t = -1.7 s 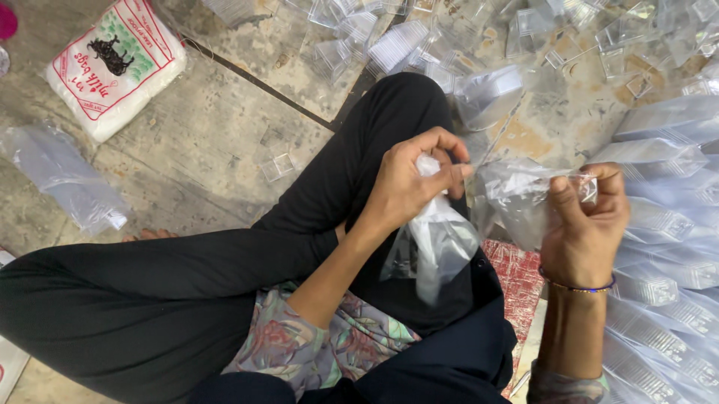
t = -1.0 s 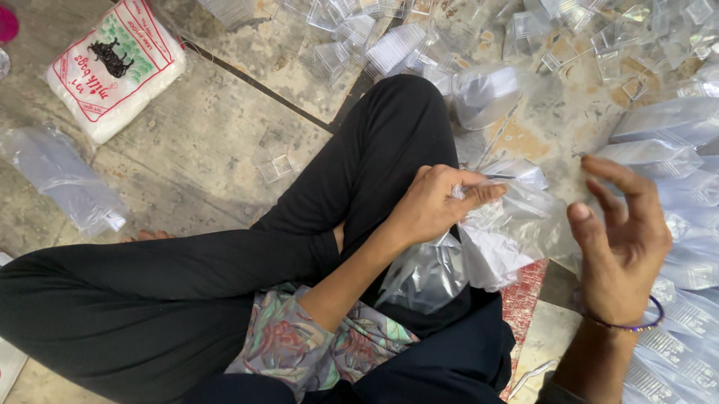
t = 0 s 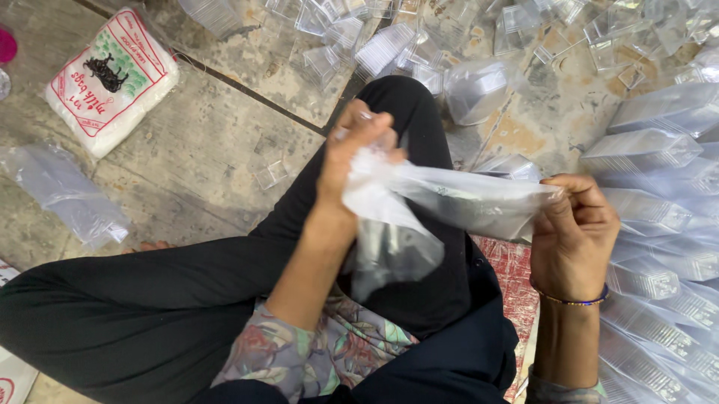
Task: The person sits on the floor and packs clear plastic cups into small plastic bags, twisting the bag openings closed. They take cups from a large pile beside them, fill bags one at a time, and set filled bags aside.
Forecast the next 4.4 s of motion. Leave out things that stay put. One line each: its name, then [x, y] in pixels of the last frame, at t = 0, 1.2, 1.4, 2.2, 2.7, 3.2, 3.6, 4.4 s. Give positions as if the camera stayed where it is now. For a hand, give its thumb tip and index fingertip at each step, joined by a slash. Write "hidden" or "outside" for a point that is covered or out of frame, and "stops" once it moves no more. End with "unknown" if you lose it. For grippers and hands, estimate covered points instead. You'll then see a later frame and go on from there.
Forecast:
bunch of clear plastic bags: [388, 230] [432, 270] [453, 229] [479, 242] [494, 246] [497, 232] [495, 239] [502, 219]
clear plastic bag: [483, 202] [532, 216] [530, 188] [518, 103] stops
stack of clear plastic cups: [508, 169] [508, 169] [521, 166] [521, 95] stops
left hand: [392, 128]/[375, 134] [496, 191]/[491, 197] [490, 152]/[481, 151] [507, 170]/[506, 165] [523, 204]/[524, 164] [530, 185]/[520, 176] [538, 175]/[522, 195] [514, 175]/[516, 163]
right hand: [556, 191]/[552, 187] [566, 179]/[557, 181] [536, 165]/[535, 158] [511, 138]/[532, 124] [531, 191]/[546, 171] [565, 199]/[585, 175] [550, 197]/[551, 191] [584, 204]/[595, 186]

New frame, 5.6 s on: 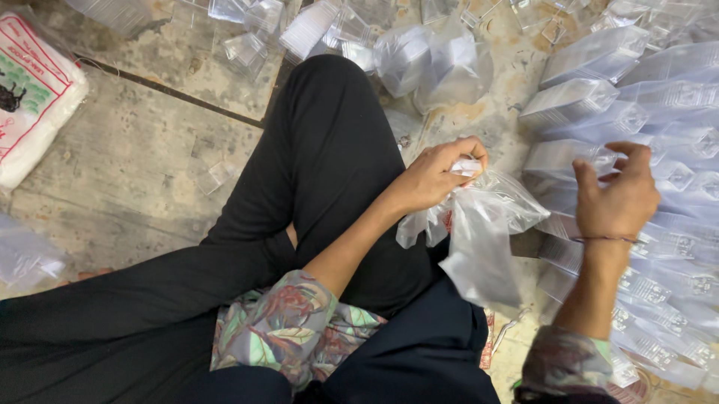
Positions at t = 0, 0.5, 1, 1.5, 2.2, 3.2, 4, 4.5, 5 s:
bunch of clear plastic bags: [455, 219] [429, 216] [438, 193] [440, 194] [447, 198] [453, 189] [459, 197] [458, 186] [460, 185]
clear plastic bag: [489, 249] [483, 254] [493, 182] [495, 168] [471, 150] [472, 70] stops
stack of clear plastic cups: [567, 160] [487, 138] [487, 138] [487, 138] [477, 147] [468, 69] stops
clear plastic bag: hidden hidden hidden hidden hidden hidden hidden [497, 139] [497, 160]
left hand: [470, 175]/[478, 166] [477, 174]/[480, 169] [463, 141]/[460, 134] [464, 128]/[461, 123] [439, 140]/[440, 136] [490, 118]/[479, 102] [484, 157]/[454, 126] [472, 131]/[468, 123] [501, 104]/[496, 126]
right hand: [582, 161]/[617, 146] [513, 160]/[522, 154] [530, 129]/[525, 130] [515, 131]/[517, 130] [474, 171]/[485, 141] [476, 169]/[478, 152] [497, 152]/[500, 131] [494, 149]/[506, 125] [537, 126]/[531, 131]

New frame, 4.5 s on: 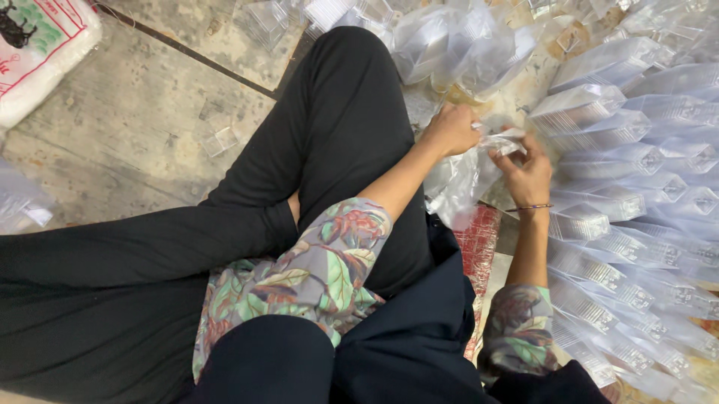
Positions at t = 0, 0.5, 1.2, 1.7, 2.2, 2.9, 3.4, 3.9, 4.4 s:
bunch of clear plastic bags: [458, 185] [463, 181] [470, 171] [457, 179] [465, 194] [453, 207] [453, 183] [451, 206] [466, 202]
clear plastic bag: [502, 141] [501, 159] [525, 173] [496, 182] [536, 153] [509, 182] [509, 150] [492, 124] [466, 87]
stack of clear plastic cups: [579, 108] [579, 108] [579, 108] [579, 108] [574, 110] [509, 127] [509, 127] [492, 122] [462, 91]
left hand: [478, 132]/[475, 124] [511, 104]/[503, 127] [490, 107]/[499, 99] [521, 129]/[519, 127] [510, 130]/[501, 134] [508, 148]/[501, 152] [475, 117]/[475, 114] [452, 158]/[452, 154] [490, 148]/[492, 141]
right hand: [498, 151]/[513, 129] [543, 130]/[537, 135] [548, 124]/[540, 129] [542, 123]/[513, 138] [599, 119]/[603, 120] [531, 176]/[530, 173] [525, 116]/[523, 119] [489, 144]/[496, 128] [511, 158]/[505, 148]

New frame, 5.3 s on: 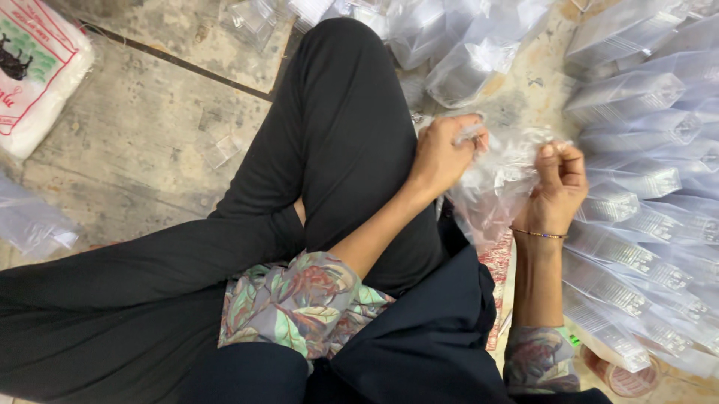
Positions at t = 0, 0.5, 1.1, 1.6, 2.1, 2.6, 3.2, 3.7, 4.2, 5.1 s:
bunch of clear plastic bags: [483, 191] [470, 203] [480, 198] [474, 194] [466, 216] [466, 201] [464, 203] [468, 213] [469, 209] [463, 157]
clear plastic bag: hidden hidden [520, 180] [513, 187] [521, 176] [528, 205] [515, 180] [501, 198] [508, 191] [511, 114]
stack of clear plastic cups: hidden hidden hidden hidden hidden hidden hidden hidden [550, 96] [515, 111]
left hand: [475, 143]/[483, 142] [513, 160]/[510, 149] [509, 125]/[478, 166] [508, 121]/[492, 143] [521, 150]/[527, 143] [510, 138]/[515, 124] [513, 150]/[507, 153] [510, 175]/[506, 173] [510, 167]/[508, 167] [469, 109]/[466, 104]
right hand: [545, 149]/[553, 149] [552, 147]/[546, 132] [541, 135]/[548, 136] [542, 142]/[553, 150] [560, 132]/[556, 147] [561, 133]/[548, 145] [606, 124]/[616, 103] [556, 133]/[569, 113] [570, 110]/[584, 89] [529, 100]/[529, 91]

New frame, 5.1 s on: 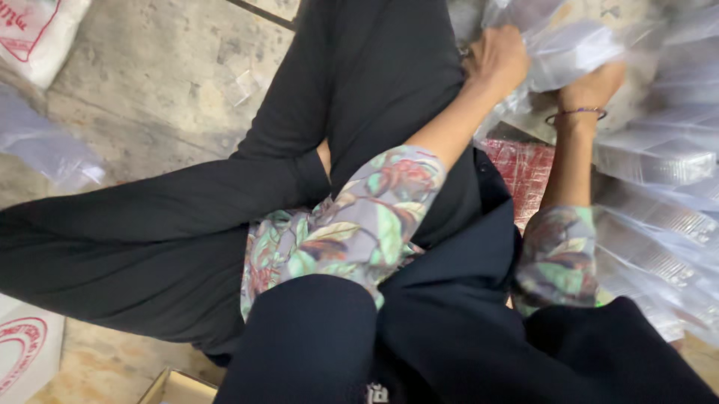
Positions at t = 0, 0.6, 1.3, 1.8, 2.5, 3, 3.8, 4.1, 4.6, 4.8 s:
bunch of clear plastic bags: [503, 107] [494, 202] [315, 160] [345, 145] [360, 166] [391, 174] [393, 187] [379, 180] [396, 160] [425, 194]
clear plastic bag: hidden hidden hidden hidden [297, 96] [340, 176] [391, 133] [405, 148] [434, 134] [492, 165]
left hand: [519, 49]/[516, 42] [547, 162]/[549, 165] [273, 86]/[298, 83] [280, 73]/[298, 68] [350, 110]/[348, 89] [412, 103]/[376, 23] [407, 90]/[415, 70] [413, 67]/[435, 47] [423, 80]/[441, 73] [464, 126]/[467, 119]
right hand: [592, 39]/[594, 26] outside/[649, 8] [303, 89]/[300, 72] [316, 113]/[297, 74] [411, 89]/[413, 102] [387, 112]/[388, 49] [467, 88]/[474, 54] [472, 67]/[498, 36] [543, 58]/outside [619, 81]/[648, 38]

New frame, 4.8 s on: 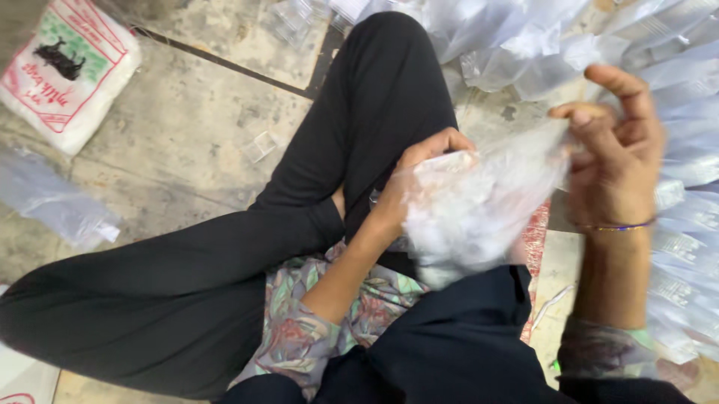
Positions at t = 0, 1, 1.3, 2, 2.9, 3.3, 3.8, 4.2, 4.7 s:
bunch of clear plastic bags: [438, 230] [460, 222] [472, 187] [456, 206] [423, 201] [418, 177] [398, 150] [395, 183] [427, 213]
clear plastic bag: [506, 196] [566, 216] [550, 165] [504, 95] stops
clear plastic bag: hidden hidden hidden hidden hidden hidden [511, 146] [525, 202] [517, 195]
left hand: [468, 167]/[469, 160] [552, 179]/[542, 164] [506, 129]/[505, 126] [492, 151]/[499, 122] [502, 159]/[513, 110] [496, 151]/[497, 123] [498, 140]/[501, 140] [525, 181]/[502, 180] [536, 156]/[538, 150]
right hand: [595, 122]/[612, 88] [614, 175]/[602, 189] [570, 135]/[566, 137] [578, 90]/[577, 87] [528, 161]/[541, 130] [517, 141]/[515, 134] [541, 163]/[552, 133] [552, 150]/[559, 157] [572, 153]/[553, 166]

